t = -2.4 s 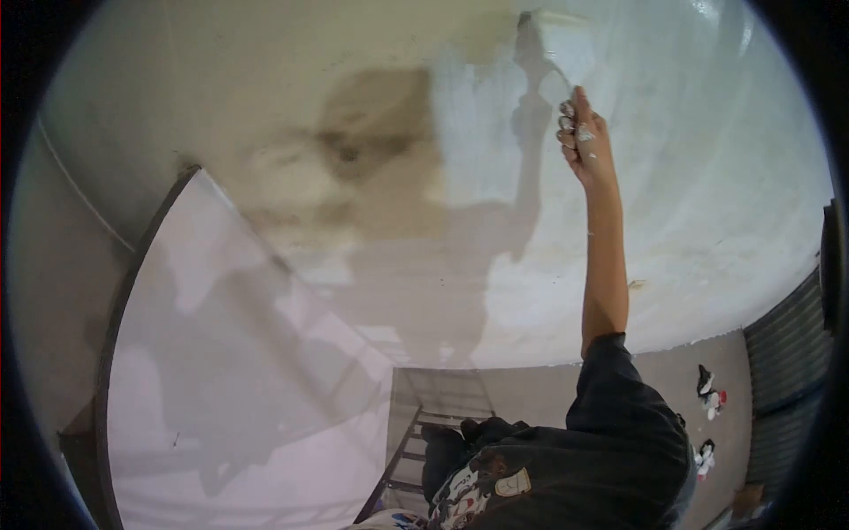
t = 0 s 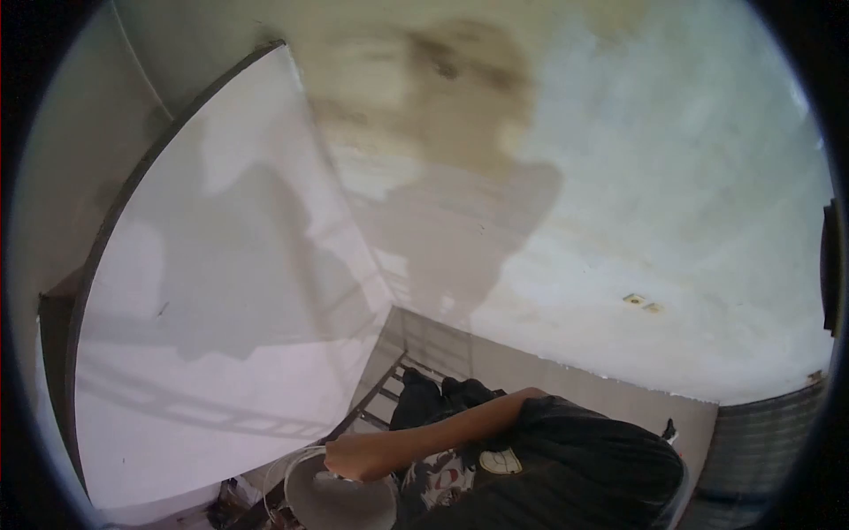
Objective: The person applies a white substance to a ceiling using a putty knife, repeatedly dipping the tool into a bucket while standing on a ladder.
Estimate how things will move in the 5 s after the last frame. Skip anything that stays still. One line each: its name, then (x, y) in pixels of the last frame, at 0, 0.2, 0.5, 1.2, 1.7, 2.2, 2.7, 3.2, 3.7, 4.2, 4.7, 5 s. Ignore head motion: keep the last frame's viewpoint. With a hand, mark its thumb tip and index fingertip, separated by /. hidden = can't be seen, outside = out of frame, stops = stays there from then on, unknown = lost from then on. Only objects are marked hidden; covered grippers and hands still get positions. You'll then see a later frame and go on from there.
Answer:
wide white paint brush: hidden hidden (350, 421) (423, 286) (423, 289) (424, 293) (424, 296) (424, 298) (429, 280) (428, 290) (444, 268) (448, 236)
white paint bucket: hidden (344, 486) (363, 459) (415, 294) (407, 303) (403, 301) (400, 301) (399, 295) (399, 289) (406, 290) (396, 296) (395, 294)
right hand: (346, 476)/(350, 468) (347, 468)/(351, 460) (379, 426)/(382, 419) (443, 298)/(448, 298) (414, 311)/(416, 312) (403, 317)/(411, 316) (454, 321)/(460, 316) (456, 326)/(460, 318) (457, 310)/(463, 318) (460, 324)/(465, 319) (471, 296)/(473, 314) (472, 267)/(470, 282)

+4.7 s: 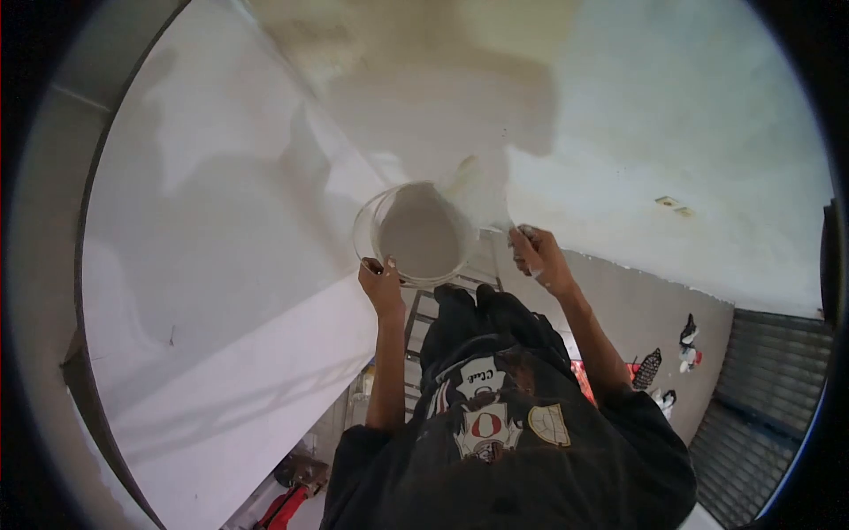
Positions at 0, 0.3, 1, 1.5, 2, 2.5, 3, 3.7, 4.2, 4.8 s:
wide white paint brush: (478, 199) (479, 159) (525, 98) (567, 2) outside (542, 101) outside (559, 12) (522, 116) hidden
white paint bucket: (419, 235) (417, 230) (406, 237) (396, 248) (378, 275) (376, 280) (376, 281) (377, 291) (368, 288) (368, 291)
left hand: (391, 258)/(382, 269) (390, 261)/(384, 268) (384, 268)/(377, 276) (376, 279)/(371, 288) (362, 302)/(358, 312) (361, 309)/(358, 318) (360, 308)/(357, 316) (365, 315)/(365, 320) (355, 314)/(355, 321) (356, 317)/(356, 321)
right hand: (517, 232)/(519, 252) (515, 198)/(514, 216) (523, 112)/(521, 123) (576, 21)/(570, 42) outside (537, 120)/(530, 132) outside/(586, 10) (560, 47)/(553, 69) (521, 127)/(517, 139) unknown

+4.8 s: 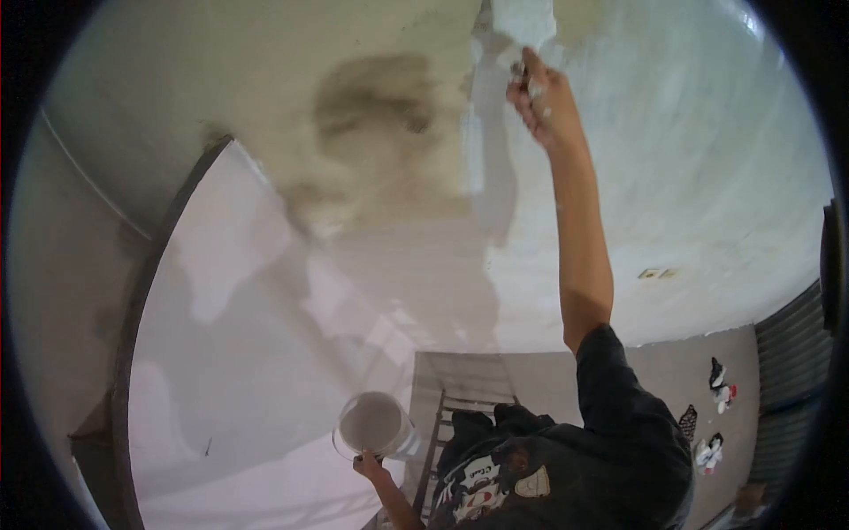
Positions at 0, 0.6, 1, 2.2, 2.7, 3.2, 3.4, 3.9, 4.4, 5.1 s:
wide white paint brush: (524, 24) (519, 169) (502, 243) (503, 214) (508, 267) (506, 183) (497, 180) (487, 252) (486, 230) (508, 184)
right hand: (528, 51)/(518, 76) (522, 199)/(520, 221) (501, 257)/(500, 271) (508, 239)/(505, 260) (508, 276)/(505, 289) (515, 213)/(517, 236) (503, 206)/(507, 228) (492, 267)/(491, 284) (489, 235)/(485, 248) (513, 211)/(512, 235)

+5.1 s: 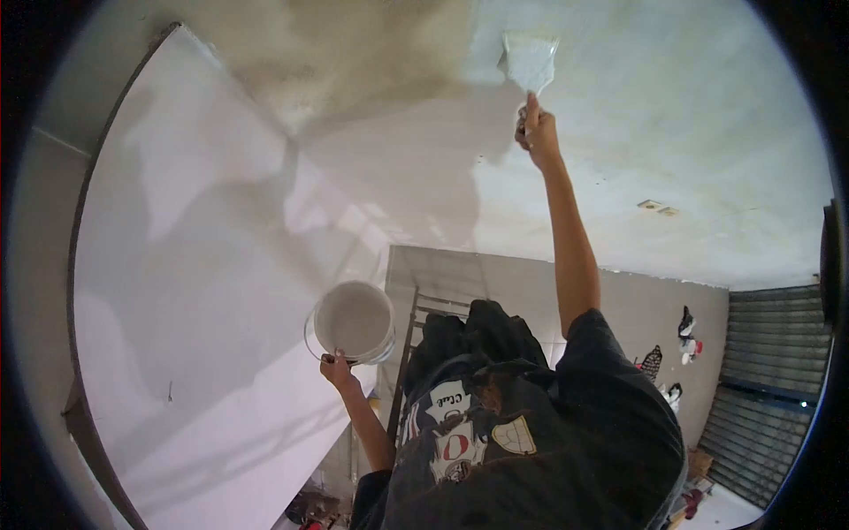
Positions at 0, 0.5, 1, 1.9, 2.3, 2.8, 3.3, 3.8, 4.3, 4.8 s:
wide white paint brush: (531, 65) (501, 160) (563, 58) outside (549, 150) (402, 321) (420, 307) (441, 290) (435, 307) (424, 303)
white paint bucket: (354, 322) (355, 320) (354, 322) (354, 324) (360, 319) (399, 318) (418, 317) (401, 303) (397, 305) (392, 297)
left hand: (340, 349)/(337, 359) (339, 347)/(336, 356) (341, 347)/(337, 356) (342, 346)/(338, 355) (348, 343)/(344, 351) (378, 339)/(367, 350) (388, 335)/(376, 342) (382, 328)/(377, 337) stops
right hand: (533, 96)/(528, 124) (502, 168)/(502, 183) (573, 76)/(572, 73) (674, 6)/(657, 23) (549, 177)/(548, 195) (415, 328)/(420, 320) (431, 320)/(436, 319) (482, 312)/(489, 306) (477, 327)/(480, 316) (469, 327)/(472, 317)

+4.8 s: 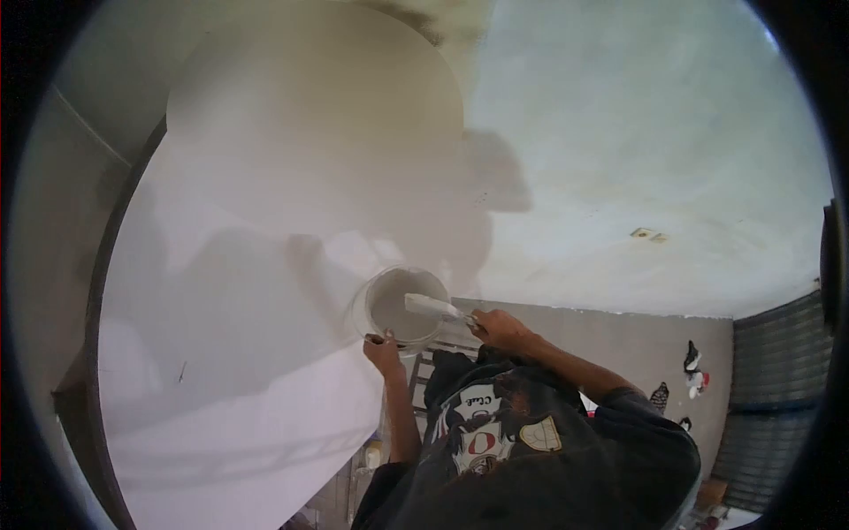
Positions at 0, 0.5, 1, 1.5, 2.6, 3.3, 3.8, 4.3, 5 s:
wide white paint brush: (434, 307) (430, 285) (435, 239) (469, 161) (471, 77) (467, 169) (462, 76) (462, 190) (506, 80)
white paint bucket: (405, 306) (397, 299) (397, 307) (393, 320) (379, 337) (386, 330) (388, 332) stops
left hand: (389, 333)/(384, 344) (388, 325)/(382, 335) (383, 335)/(379, 345) (379, 345)/(376, 353) (365, 363)/(359, 369) (372, 354)/(365, 360) stops
right hand: (474, 328)/(477, 321) (464, 306)/(473, 321) (462, 261)/(469, 277) (470, 173)/(474, 179) (476, 106)/(470, 127) (467, 174)/(466, 180) (469, 105)/(469, 127) (461, 205)/(459, 220) (507, 111)/(501, 134)

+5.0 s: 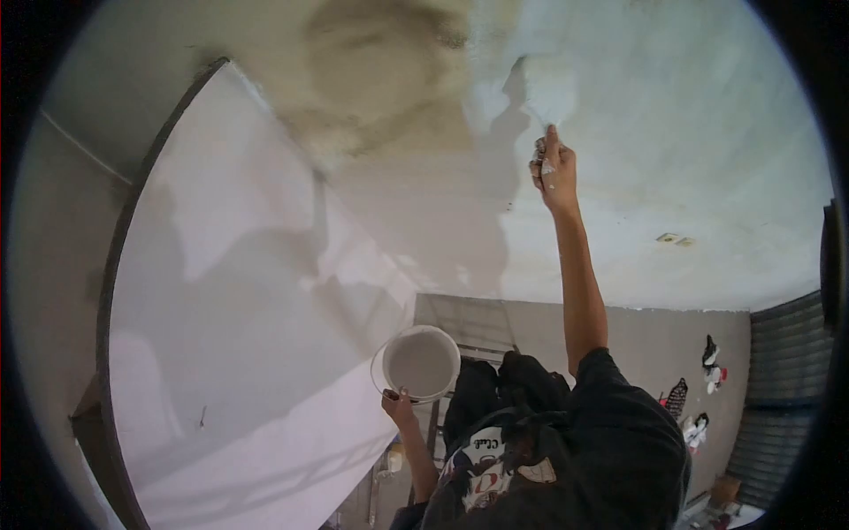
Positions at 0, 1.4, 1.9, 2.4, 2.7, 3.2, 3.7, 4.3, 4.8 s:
wide white paint brush: (549, 91) (521, 33) (495, 127) (467, 164) (467, 30) (475, 142) (476, 177) outside outside
right hand: (551, 129)/(544, 156) (528, 52)/(523, 80) (499, 158)/(497, 185) (463, 169)/(460, 179) (478, 62)/(470, 87) (475, 168)/(474, 192) (471, 179)/(469, 186) outside (541, 26)/(529, 55)

